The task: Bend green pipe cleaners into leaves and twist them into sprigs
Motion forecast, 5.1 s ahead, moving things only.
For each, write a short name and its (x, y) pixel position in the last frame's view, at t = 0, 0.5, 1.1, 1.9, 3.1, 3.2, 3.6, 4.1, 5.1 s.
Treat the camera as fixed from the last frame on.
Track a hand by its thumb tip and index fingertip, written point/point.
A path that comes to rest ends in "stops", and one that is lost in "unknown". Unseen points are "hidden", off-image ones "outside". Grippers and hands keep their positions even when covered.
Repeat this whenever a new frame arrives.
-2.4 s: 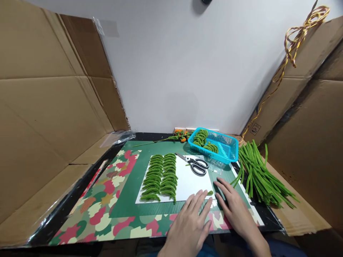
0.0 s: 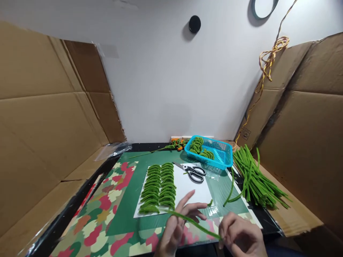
green pipe cleaner: (193, 223) (207, 227) outside outside (198, 225) (197, 227) (200, 217) (203, 220) (206, 221)
left hand: (177, 222)/(193, 193) (156, 206)/(168, 210) (177, 211)/(186, 211) (180, 226)/(203, 237) (196, 229)/(196, 240) (196, 229)/(195, 241) (202, 216)/(199, 228) (202, 220)/(197, 226) (209, 225)/(204, 241)
right hand: (227, 236)/(227, 245) (255, 219)/(257, 222) (217, 226)/(214, 231) (211, 222)/(212, 225) (196, 221)/(195, 232) (195, 222)/(194, 232) (206, 207)/(206, 224) (208, 213)/(203, 220) (210, 213)/(202, 214)

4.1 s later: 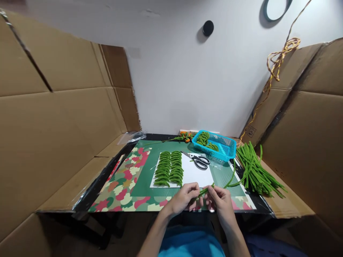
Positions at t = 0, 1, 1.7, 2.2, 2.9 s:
green pipe cleaner: (204, 191) (206, 192) (206, 190) (207, 182) (209, 187)
left hand: (203, 190)/(198, 195) (208, 194)/(204, 206) (203, 182)/(200, 196) stops
right hand: (208, 186)/(203, 193) (209, 186)/(203, 188) (215, 184)/(209, 185) (219, 170)/(214, 174) (222, 180)/(218, 180)

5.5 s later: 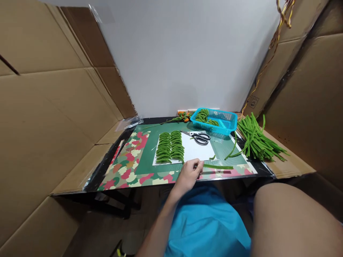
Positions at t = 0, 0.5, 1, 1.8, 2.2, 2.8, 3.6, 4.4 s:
green pipe cleaner: (217, 167) (217, 167) (213, 167) (210, 157) (209, 157) (207, 155) (213, 161) (211, 160)
left hand: (205, 161)/(201, 172) (204, 161)/(201, 172) (203, 164)/(201, 175) (202, 161)/(202, 168) (200, 160)/(200, 169) (196, 157)/(197, 166) (205, 166)/(202, 178) (204, 166)/(202, 177)

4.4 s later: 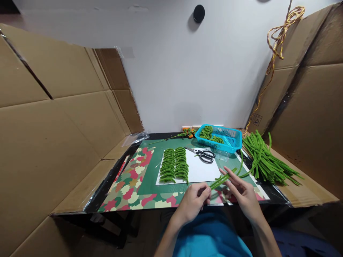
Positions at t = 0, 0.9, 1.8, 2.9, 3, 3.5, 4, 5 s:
green pipe cleaner: (220, 181) (218, 180) (217, 180) (218, 179) (217, 179) (215, 178) (210, 183) (213, 186)
left hand: (212, 187)/(210, 200) (211, 187)/(209, 199) (210, 184)/(209, 194) (208, 182)/(208, 186) (205, 180)/(206, 184) (202, 175)/(202, 183) (207, 182)/(209, 182) (209, 182)/(207, 187)
right hand: (227, 180)/(223, 166) (224, 181)/(227, 162) (225, 181)/(220, 167) (224, 180)/(219, 171) (224, 180)/(220, 172) (229, 176)/(226, 174) (222, 185)/(221, 185) (221, 188)/(218, 187)

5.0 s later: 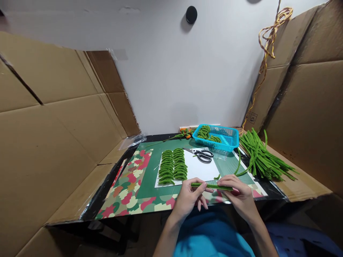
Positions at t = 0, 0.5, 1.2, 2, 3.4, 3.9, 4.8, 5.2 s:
green pipe cleaner: (212, 186) (210, 184) (207, 183) (207, 182) (207, 186) (205, 189) (203, 184) (205, 179)
right hand: (220, 188)/(217, 186) (218, 186)/(215, 186) (215, 185)/(211, 185) (211, 188)/(206, 186) (213, 186)/(208, 180) (212, 188)/(208, 186) (211, 187)/(204, 186) (210, 180)/(207, 184)

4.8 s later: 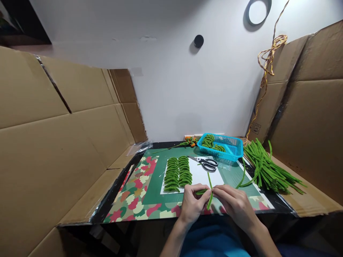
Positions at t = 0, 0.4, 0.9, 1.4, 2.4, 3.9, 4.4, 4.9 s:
green pipe cleaner: (210, 191) (212, 186) (217, 176) (212, 180) (212, 174) (210, 185) (210, 185) (215, 187)
left hand: (215, 190)/(214, 199) (215, 184)/(217, 199) (218, 175)/(218, 179) (214, 177)/(210, 179) (215, 173)/(214, 177) (208, 177)/(209, 183) (211, 181)/(213, 191) (217, 187)/(221, 190)
right hand: (218, 194)/(211, 193) (217, 187)/(213, 191) (219, 171)/(220, 179) (218, 182)/(211, 178) (214, 171)/(215, 179) (208, 189)/(208, 195) (210, 189)/(212, 197) (217, 185)/(215, 190)

